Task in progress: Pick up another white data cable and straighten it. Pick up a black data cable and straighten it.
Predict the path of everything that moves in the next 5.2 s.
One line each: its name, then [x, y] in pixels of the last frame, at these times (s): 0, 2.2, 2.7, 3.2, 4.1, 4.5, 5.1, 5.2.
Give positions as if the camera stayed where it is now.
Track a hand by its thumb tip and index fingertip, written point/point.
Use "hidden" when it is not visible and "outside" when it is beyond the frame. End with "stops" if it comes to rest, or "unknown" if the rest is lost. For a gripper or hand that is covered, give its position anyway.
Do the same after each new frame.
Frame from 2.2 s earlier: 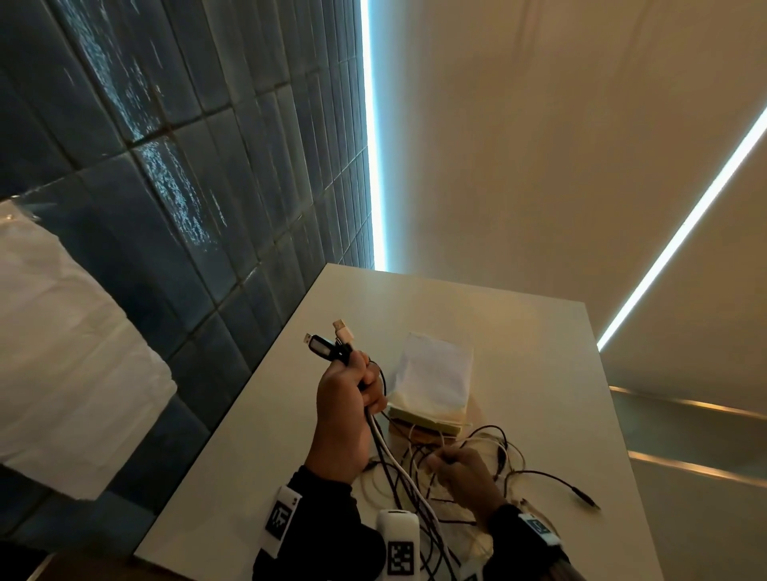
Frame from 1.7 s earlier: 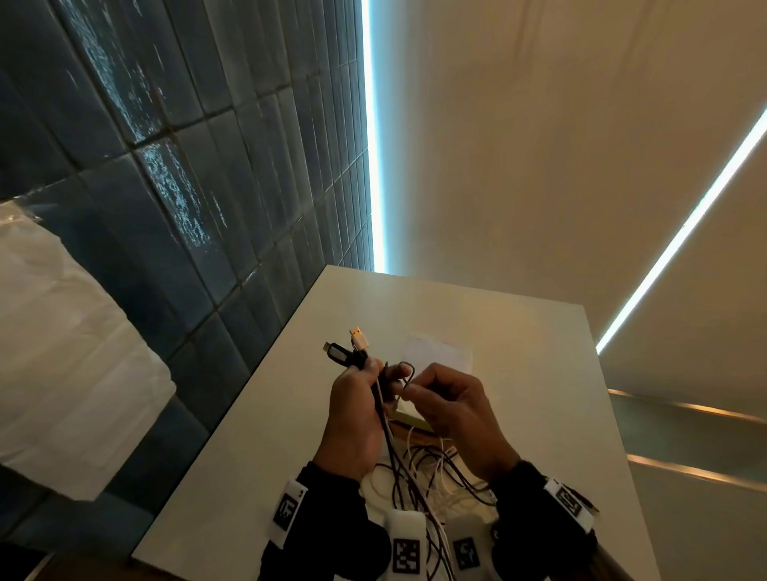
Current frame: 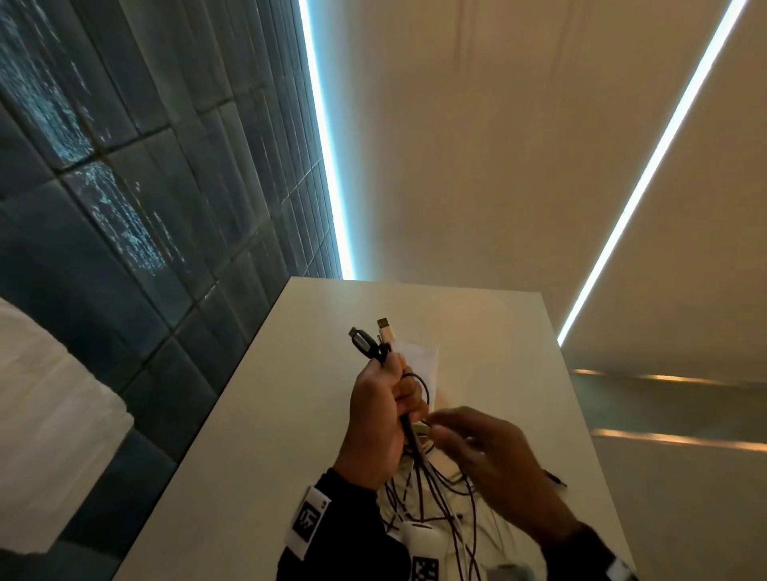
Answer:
bundle of black and white data cables: hidden [363, 401] [380, 409] [407, 426] [365, 408] [365, 404] [358, 420] [361, 422]
black data cable: [554, 478] [554, 478] [511, 418] [481, 409] [411, 391] [401, 408] [393, 369] [388, 350]

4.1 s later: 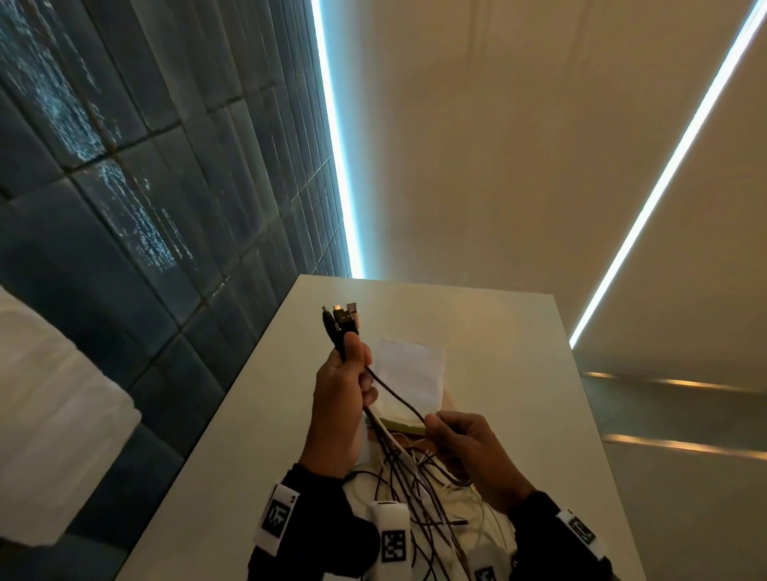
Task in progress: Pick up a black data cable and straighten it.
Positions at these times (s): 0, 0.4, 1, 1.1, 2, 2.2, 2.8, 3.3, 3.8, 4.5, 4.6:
bundle of black and white data cables: [368, 413] [368, 409] [361, 425] [364, 427] [353, 423] [344, 421] [355, 426] [348, 426] [338, 434] [346, 416] [343, 417]
black data cable: [410, 407] [401, 427] [404, 383] [400, 364] [383, 426] [389, 435] [377, 387] [386, 435] [388, 439] [368, 411] [372, 416]
left hand: [350, 335]/[370, 360] [354, 334]/[368, 363] [335, 343]/[351, 363] [340, 348]/[355, 367] [329, 348]/[345, 369] [314, 348]/[331, 369] [336, 356]/[354, 376] [327, 350]/[344, 373] [322, 358]/[337, 382] [323, 350]/[337, 371] [322, 350]/[335, 371]
right hand: [427, 417]/[434, 447] [409, 434]/[421, 462] [415, 388]/[420, 401] [412, 369]/[420, 383] [393, 431]/[402, 455] [409, 445]/[416, 468] [382, 395]/[387, 410] [396, 442]/[397, 465] [414, 454]/[415, 473] [367, 422]/[372, 432] [378, 424]/[375, 437]

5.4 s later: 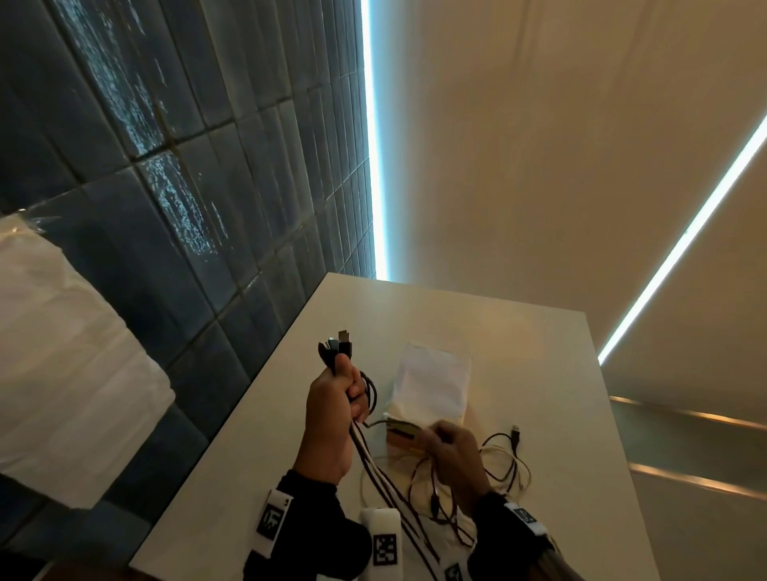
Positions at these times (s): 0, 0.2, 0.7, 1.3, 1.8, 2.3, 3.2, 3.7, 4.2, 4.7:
bundle of black and white data cables: [355, 429] [361, 436] [370, 416] [367, 416] [340, 416] [430, 423] [421, 428] [466, 422] [392, 395] [384, 412]
black data cable: [401, 423] [394, 383] [394, 418] [437, 445] [452, 440] [481, 497] [510, 472] [484, 482] [462, 470] [429, 485]
left hand: [344, 355]/[355, 380] [349, 365]/[366, 388] [352, 348]/[365, 371] [351, 346]/[363, 369] [314, 344]/[328, 363] [417, 348]/[426, 371] [413, 343]/[422, 369] [453, 344]/[464, 367] [364, 311]/[371, 328] [365, 328]/[371, 347]
right hand: [419, 435]/[424, 451] [404, 397]/[407, 409] [399, 424]/[400, 445] [489, 478]/[504, 512] unknown

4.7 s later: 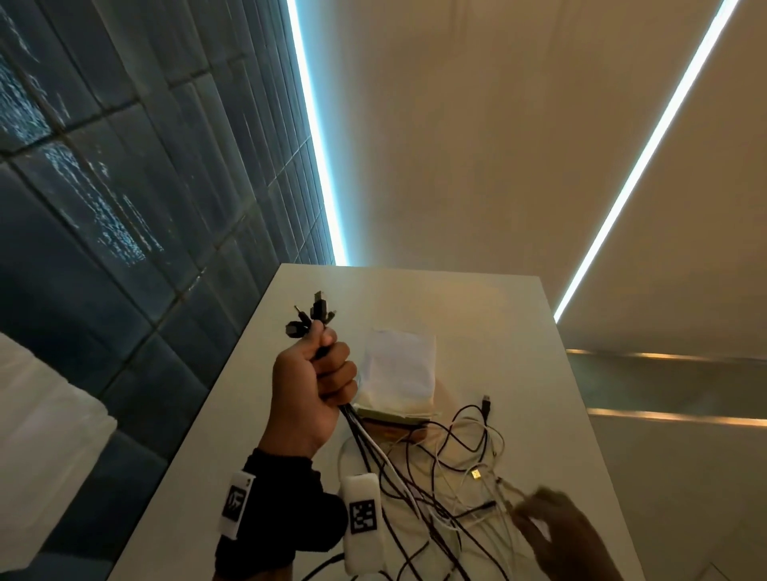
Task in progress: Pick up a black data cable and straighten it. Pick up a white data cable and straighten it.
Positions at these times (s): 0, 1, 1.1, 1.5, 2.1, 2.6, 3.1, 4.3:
bundle of black and white data cables: [348, 411] [364, 421] [362, 422] [393, 437] [394, 431] [388, 417] [365, 418] [361, 421]
white data cable: [501, 497] [486, 467] [485, 455] [468, 421] [408, 393] [391, 384] [390, 427] [380, 434]
left hand: [317, 324]/[325, 344] [344, 333]/[353, 355] [346, 337]/[356, 358] [397, 353]/[411, 372] [396, 352]/[409, 364] [376, 344]/[395, 362] [339, 339]/[350, 359] [344, 344]/[355, 358]
right hand: [519, 511]/[522, 516] [491, 474]/[473, 465] [492, 469]/[477, 469] [462, 390]/[452, 384] [420, 390]/[416, 393] [403, 380]/[403, 392] [406, 420]/[414, 443] [402, 430]/[408, 451]

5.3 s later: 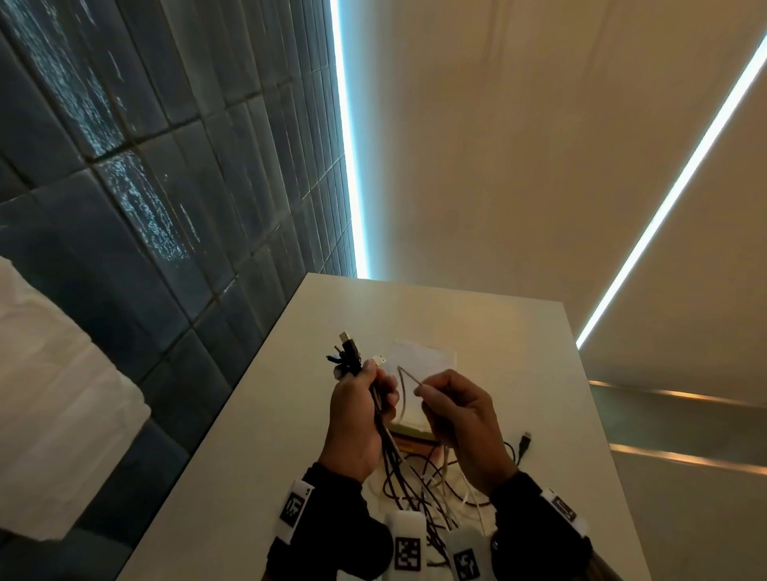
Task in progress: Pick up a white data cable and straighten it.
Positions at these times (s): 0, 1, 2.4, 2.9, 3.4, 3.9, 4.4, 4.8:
bundle of black and white data cables: [381, 425] [366, 420] [372, 424] [364, 423] [382, 430] [389, 423] [370, 429] [355, 427]
white data cable: [410, 376] [402, 431] [399, 427] [406, 436] [415, 382] [403, 411] [399, 428] [401, 438]
thin black data cable: [515, 455] [515, 455] [515, 455] [515, 455] [457, 465] [506, 461] stops
left hand: [371, 362]/[384, 375] [349, 346]/[360, 365] [354, 353]/[364, 371] [345, 351]/[357, 369] [374, 367]/[387, 380] [371, 356]/[378, 371] [350, 364]/[357, 380] [337, 360]/[342, 377]
right hand: [423, 393]/[424, 403] [419, 445]/[423, 467] [407, 437]/[414, 461] [423, 451]/[428, 475] [427, 387]/[429, 400] [411, 423]/[408, 435] [411, 435]/[418, 461] [420, 452]/[423, 476]

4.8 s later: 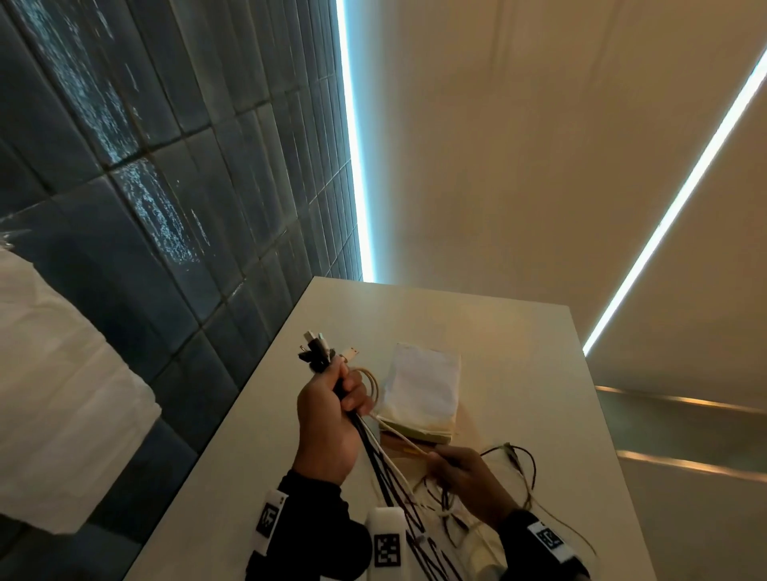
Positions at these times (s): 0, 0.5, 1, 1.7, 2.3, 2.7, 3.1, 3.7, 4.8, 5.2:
bundle of black and white data cables: [360, 426] [384, 455] [388, 437] [384, 440] [380, 434] [391, 433] [374, 431] [377, 429] [359, 422] [374, 433]
white data cable: [405, 438] [416, 430] [422, 450] [421, 448] [428, 441] [417, 449] [436, 439] [443, 433] [414, 435] [427, 399]
thin black data cable: [509, 461] [467, 481] [458, 474] [457, 488] [459, 477] [457, 491] [439, 443] [458, 425] [508, 467] [523, 453]
left hand: [342, 361]/[347, 377] [387, 387]/[397, 400] [375, 373]/[378, 389] [369, 374]/[372, 391] [364, 371]/[369, 388] [370, 367]/[375, 382] [357, 371]/[361, 386] [359, 369]/[363, 384] [344, 354]/[347, 376] [363, 366]/[367, 385]
right hand: [424, 453]/[427, 477] [422, 401]/[421, 420] [437, 441]/[431, 436] [436, 439]/[427, 426] [462, 418]/[460, 420] [413, 445]/[426, 434] [445, 425]/[445, 426] [464, 441]/[491, 435] [435, 444]/[440, 466] [442, 408]/[443, 419]

